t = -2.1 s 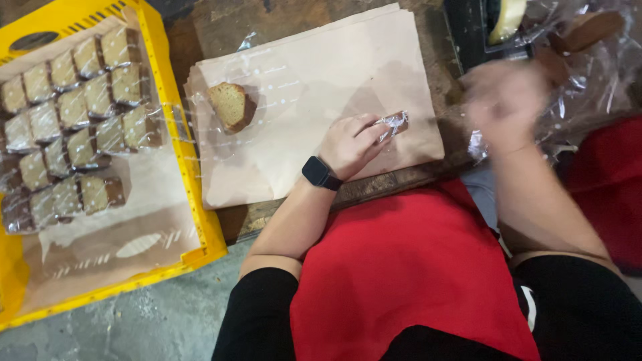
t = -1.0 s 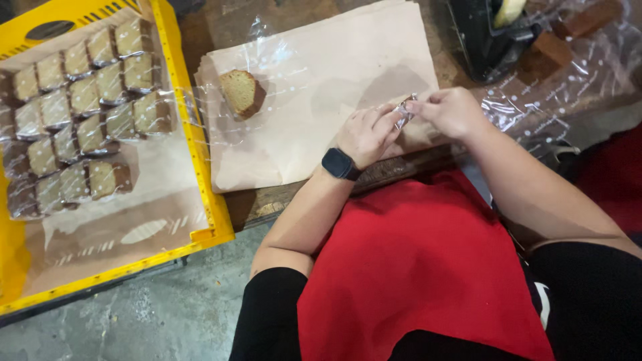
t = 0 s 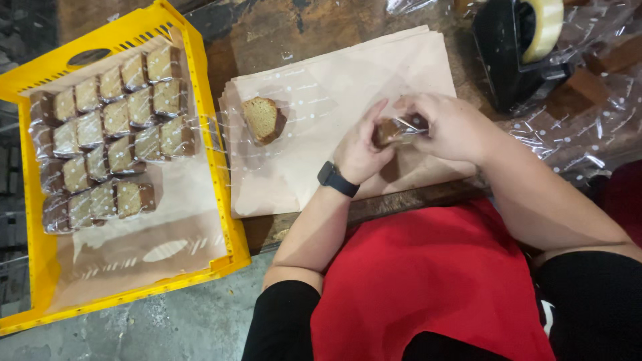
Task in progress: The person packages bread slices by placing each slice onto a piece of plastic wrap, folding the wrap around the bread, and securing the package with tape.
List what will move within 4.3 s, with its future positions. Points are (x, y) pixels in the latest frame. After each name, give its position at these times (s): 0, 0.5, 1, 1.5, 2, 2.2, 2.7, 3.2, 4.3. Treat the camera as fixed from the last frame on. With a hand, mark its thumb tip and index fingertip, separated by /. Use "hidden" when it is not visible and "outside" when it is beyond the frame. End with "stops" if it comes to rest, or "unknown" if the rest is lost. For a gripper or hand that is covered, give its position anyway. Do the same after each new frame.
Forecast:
plastic-wrapped bread slice: (399, 128) (394, 121) (398, 120) (405, 135) (413, 142) (418, 140) (420, 138) (422, 144) hidden
left hand: (392, 148)/(385, 100) (398, 145)/(374, 106) (396, 139)/(376, 125) (404, 148)/(403, 139) (409, 146)/(413, 135) (412, 153)/(420, 138) (409, 157)/(422, 149) (406, 162)/(425, 151) (230, 139)/(221, 125)
right hand: (413, 140)/(401, 107) (429, 142)/(435, 94) (413, 132)/(425, 111) (416, 145)/(411, 137) (419, 137)/(420, 132) (432, 130)/(427, 128) (550, 64)/(544, 66) (458, 138)/(452, 146) (418, 152)/(427, 160)

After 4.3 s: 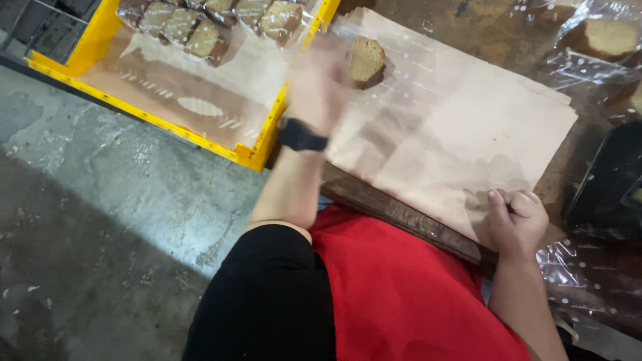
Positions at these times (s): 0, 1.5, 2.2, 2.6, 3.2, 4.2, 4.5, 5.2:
yellow bread slice: (364, 62) (463, 158) (479, 156) (466, 150) (466, 142) (478, 150) (476, 167) (480, 186)
clear dotted plastic wrap: (376, 68) (468, 167) (471, 171) (469, 172) (475, 132) (477, 138) (477, 149) (485, 158)
left hand: (340, 71)/(344, 52) (437, 219)/(437, 185) (427, 230)/(449, 226) (427, 233)/(445, 230) (474, 102)/(464, 102) (474, 171)/(482, 136) (470, 194)/(481, 152) (474, 195)/(502, 180)
right hand: (492, 193)/(495, 205) (462, 231)/(474, 212) (483, 182)/(508, 126) (471, 177)/(489, 121) (500, 130)/(501, 124) (496, 124)/(499, 107) (494, 119)/(500, 115) (511, 126)/(509, 120)

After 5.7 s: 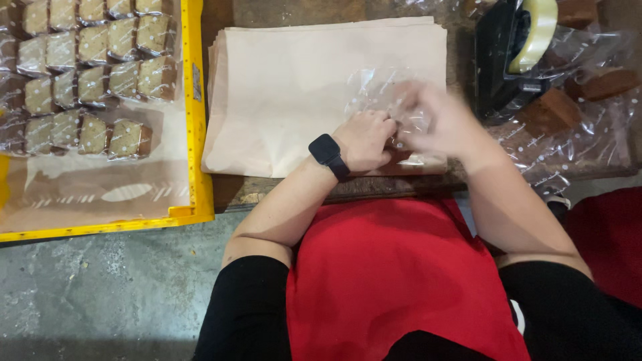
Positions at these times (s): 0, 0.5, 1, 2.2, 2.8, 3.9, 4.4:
yellow bread slice: (396, 143) (388, 141) (387, 130) (389, 127) (391, 130) (384, 130) (402, 125)
left hand: (387, 152)/(399, 130) (388, 141)/(386, 120) (382, 129)/(379, 114) (368, 156)/(378, 147) (371, 163)/(381, 151) (383, 109)/(377, 96) (392, 140)/(389, 108)
right hand: (404, 136)/(402, 100) (417, 134)/(418, 121) (378, 93)/(379, 87) (457, 117)/(462, 111) (550, 85)/(549, 84) (404, 145)/(405, 146) (410, 138)/(426, 116)

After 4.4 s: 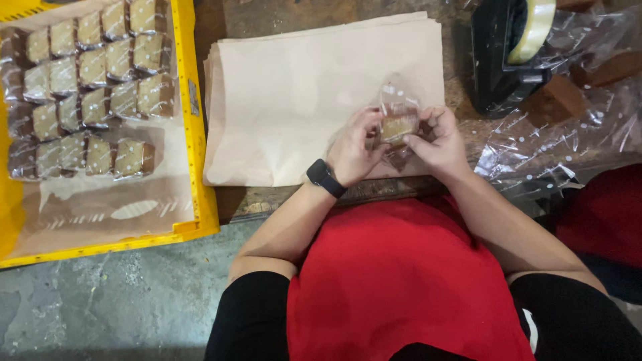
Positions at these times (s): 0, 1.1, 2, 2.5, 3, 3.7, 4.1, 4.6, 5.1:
yellow bread slice: (398, 126) (396, 138) (399, 134) (406, 134) (385, 132) (413, 145) (421, 127) (389, 124) (386, 121)
clear dotted plastic wrap: (398, 119) (398, 136) (402, 132) (407, 130) (386, 127) (414, 143) (421, 125) (390, 124) (386, 121)
left hand: (388, 143)/(381, 112) (390, 151)/(399, 136) (395, 154)/(410, 136) (397, 154)/(409, 140) (390, 144)/(383, 131) (412, 162)/(408, 104) (422, 154)/(430, 124) (405, 140)/(390, 90) (399, 137)/(380, 90)
right hand: (407, 138)/(422, 116) (427, 129)/(422, 126) (475, 115)/(482, 128) (414, 139)/(420, 147) (395, 147)/(407, 121) (422, 166)/(422, 126) (637, 152)/outside outside unknown

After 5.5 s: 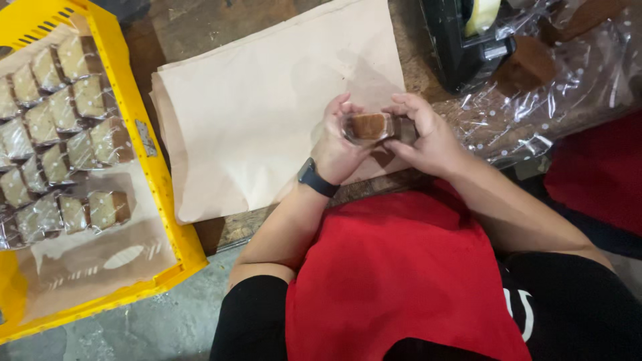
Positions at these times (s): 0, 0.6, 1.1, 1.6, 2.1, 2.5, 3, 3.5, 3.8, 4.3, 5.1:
yellow bread slice: (368, 126) (381, 124) (379, 131) (384, 130) (394, 133) (401, 128) (400, 124) (384, 123) (378, 126) (379, 125) (178, 134)
clear dotted plastic wrap: (368, 126) (380, 119) (380, 127) (386, 128) (398, 129) (406, 124) (404, 120) (385, 120) (381, 122) (381, 122) (178, 134)
left hand: (378, 140)/(348, 98) (379, 138)/(376, 121) (384, 132)/(385, 120) (388, 143)/(396, 134) (385, 145)/(402, 139) (378, 146)/(399, 134) (379, 143)/(395, 132) (384, 147)/(401, 131) (378, 148)/(389, 137) (385, 156)/(381, 140) (203, 129)/(179, 121)
right hand: (388, 146)/(395, 96) (397, 135)/(399, 114) (399, 129)/(402, 109) (404, 122)/(403, 124) (489, 48)/(494, 35) (465, 26)/(463, 28) (442, 89)/(443, 97) (405, 113)/(403, 120) (397, 123)/(405, 129) (397, 126)/(413, 129) (482, 110)/(496, 108)

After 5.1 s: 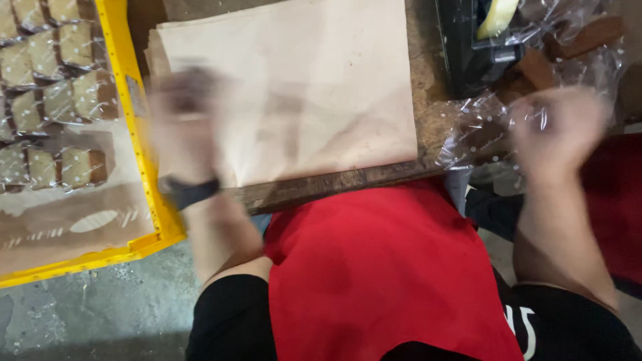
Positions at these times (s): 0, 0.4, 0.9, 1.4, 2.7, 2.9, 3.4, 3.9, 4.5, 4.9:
yellow bread slice: (189, 92) (27, 127) stops
clear dotted plastic wrap: (189, 92) (27, 127) stops
brown crusty bread slice: (529, 74) (541, 56) (558, 31) (545, 65) (364, 98) (350, 98) (358, 94) (348, 104) (337, 80) (340, 106)
clear dotted plastic wrap: (487, 128) (485, 129) (513, 109) (521, 118) (348, 77) (342, 64) (369, 70) (348, 86) (339, 90) (340, 112)
left hand: (211, 91)/(184, 79) (295, 118)/(296, 91) (475, 161)/(505, 136) (450, 156)/(458, 152) (302, 109)/(298, 85) (314, 110)/(303, 76) (322, 107)/(318, 83) (350, 171)/(359, 144) (331, 166)/(335, 151) (337, 182)/(345, 172)
right hand: (509, 107)/(525, 107) (510, 84)/(541, 57) (537, 68)/(525, 66) (531, 93)/(564, 46) (395, 140)/(392, 108) (388, 159)/(382, 124) (408, 139)/(408, 118) (356, 124)/(346, 65) (341, 105)/(346, 38) (345, 127)/(341, 59)

